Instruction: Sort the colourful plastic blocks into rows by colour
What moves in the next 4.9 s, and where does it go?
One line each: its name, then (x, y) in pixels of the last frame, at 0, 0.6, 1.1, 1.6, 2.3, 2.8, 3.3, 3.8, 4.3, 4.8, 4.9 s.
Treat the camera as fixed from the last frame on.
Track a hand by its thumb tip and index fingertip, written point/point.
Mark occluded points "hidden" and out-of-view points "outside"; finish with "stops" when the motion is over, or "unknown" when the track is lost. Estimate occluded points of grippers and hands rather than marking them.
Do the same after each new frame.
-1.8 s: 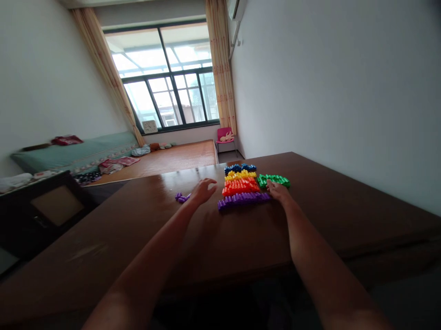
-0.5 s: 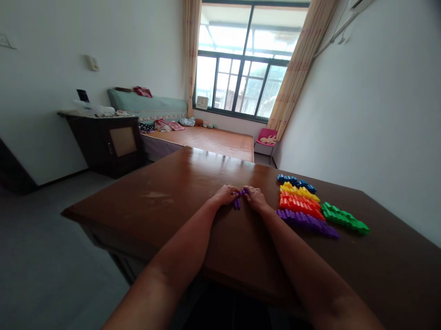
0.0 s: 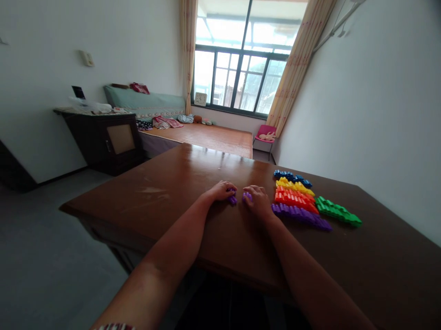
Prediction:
purple plastic block: (233, 200) (237, 198) (235, 197) (234, 195) (237, 195) (255, 193) (292, 203) hidden hidden hidden hidden
purple plastic block: (247, 196) (246, 197) (245, 198) (242, 199) (328, 220) (321, 218) hidden hidden hidden hidden hidden
left hand: (233, 193)/(237, 191) (232, 196)/(233, 192) (233, 205)/(236, 193) (236, 204)/(236, 195) (237, 200)/(235, 193) (253, 199)/(251, 191) (290, 210)/(288, 201) (275, 191)/(269, 190) (253, 191)/(250, 195) (257, 197)/(255, 198) (260, 200)/(259, 198)
right hand: (244, 198)/(242, 192) (249, 196)/(241, 188) (246, 204)/(244, 195) (244, 205)/(243, 197) (329, 220)/(326, 210) (327, 216)/(326, 206) (329, 210)/(325, 205) (344, 206)/(335, 206) (365, 215)/(349, 213) (333, 211)/(323, 209) (334, 209)/(323, 209)

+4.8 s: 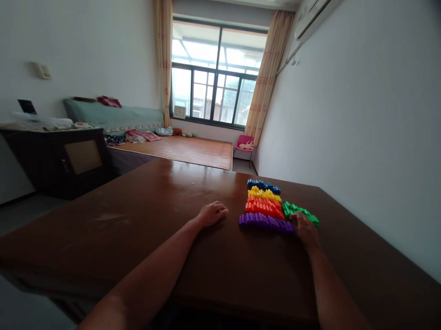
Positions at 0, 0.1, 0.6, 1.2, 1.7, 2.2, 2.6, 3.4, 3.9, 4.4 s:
group of purple blocks: (267, 222) (267, 222) (264, 223) (248, 220) (208, 200) (213, 202) (215, 199) (215, 199) (205, 195) (192, 187)
group of orange and yellow blocks: (265, 203) (265, 203) (265, 203) (265, 203) (265, 203) (265, 203) (265, 203) (261, 203) (227, 198) (210, 200)
left hand: (227, 211)/(227, 212) (230, 214)/(230, 211) (237, 224)/(236, 208) (237, 232)/(241, 209) (197, 202)/(199, 196) (203, 203)/(206, 193) (203, 206)/(207, 202) (204, 203)/(206, 199) (206, 205)/(207, 196) (204, 201)/(205, 194)
right hand: (294, 216)/(288, 215) (295, 215)/(289, 215) (288, 225)/(287, 219) (251, 229)/(252, 216) (209, 204)/(211, 197) unknown

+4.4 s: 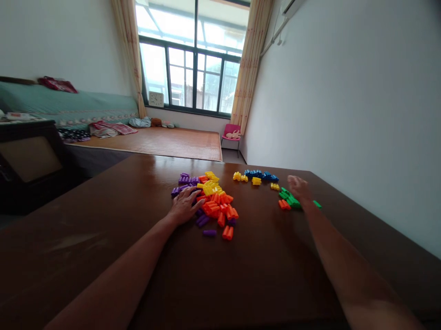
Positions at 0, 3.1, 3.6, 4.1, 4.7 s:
group of blue blocks: (261, 176) (261, 176) (255, 181) (248, 186) hidden
right hand: (283, 180)/(281, 177) (226, 181)/(222, 181) unknown

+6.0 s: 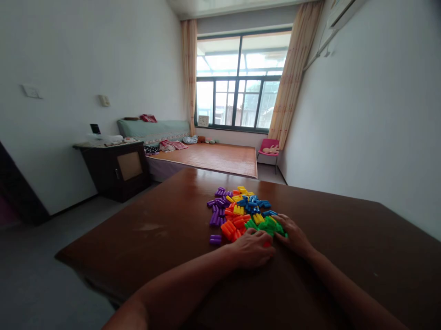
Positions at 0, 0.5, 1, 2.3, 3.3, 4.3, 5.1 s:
pile of mixed-colour blocks: (245, 217) (236, 215) (235, 217) (238, 225) (239, 225) (242, 231) (247, 227)
left hand: (271, 261)/(274, 254) (248, 224)/(254, 219) (216, 199)/(215, 194) (236, 203)/(239, 204) (228, 183)/(227, 190) (251, 185)/(250, 184) (237, 281)/(248, 255)
right hand: (276, 233)/(272, 217) (243, 211)/(240, 206) (260, 213)/(262, 200) (275, 202)/(271, 203) (271, 202)/(268, 205) (270, 202)/(268, 205) (274, 207)/(272, 206)

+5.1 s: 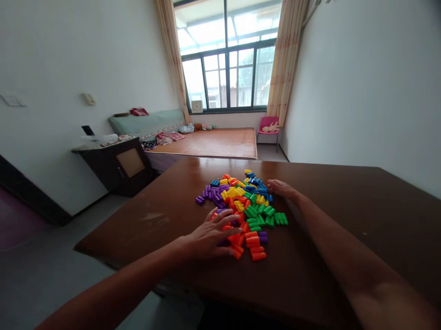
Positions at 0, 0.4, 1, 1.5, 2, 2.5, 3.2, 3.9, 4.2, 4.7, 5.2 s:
pile of mixed-colour blocks: (241, 207) (240, 208) (233, 195) (233, 196) (235, 191) (236, 191) (243, 193) stops
left hand: (231, 254)/(241, 232) (234, 265)/(239, 225) (229, 211)/(231, 200) (229, 212)/(233, 204) (250, 217)/(253, 212) (224, 226)/(226, 208) (216, 185)/(216, 183) (223, 191)/(226, 192) (225, 191)/(227, 192) (229, 196)/(227, 191) (228, 197)/(228, 193)
right hand: (268, 185)/(266, 185) (268, 248)/(267, 210) (239, 196)/(238, 185) (277, 184)/(273, 184) (277, 193)/(274, 192) (275, 193)/(272, 192) (282, 192)/(279, 188) (274, 195)/(273, 194) (275, 193)/(275, 193) (274, 195)/(273, 195) (264, 200)/(263, 195)

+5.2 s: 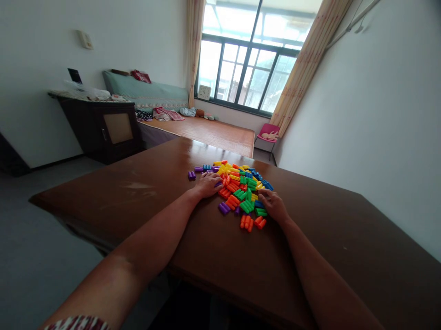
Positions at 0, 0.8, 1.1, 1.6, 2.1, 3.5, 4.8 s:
orange plastic block: (232, 202) (232, 202) (236, 204) (287, 197) (285, 195) (292, 196) (292, 196)
orange plastic block: (260, 223) (260, 223) (260, 223) (260, 223) (260, 223) (261, 222) (300, 200)
right hand: (259, 197)/(258, 193) (240, 204)/(237, 193) (236, 209)/(230, 197) (293, 202)/(290, 194) (289, 202)/(283, 201) (262, 215)/(263, 212) (304, 208)/(298, 204)

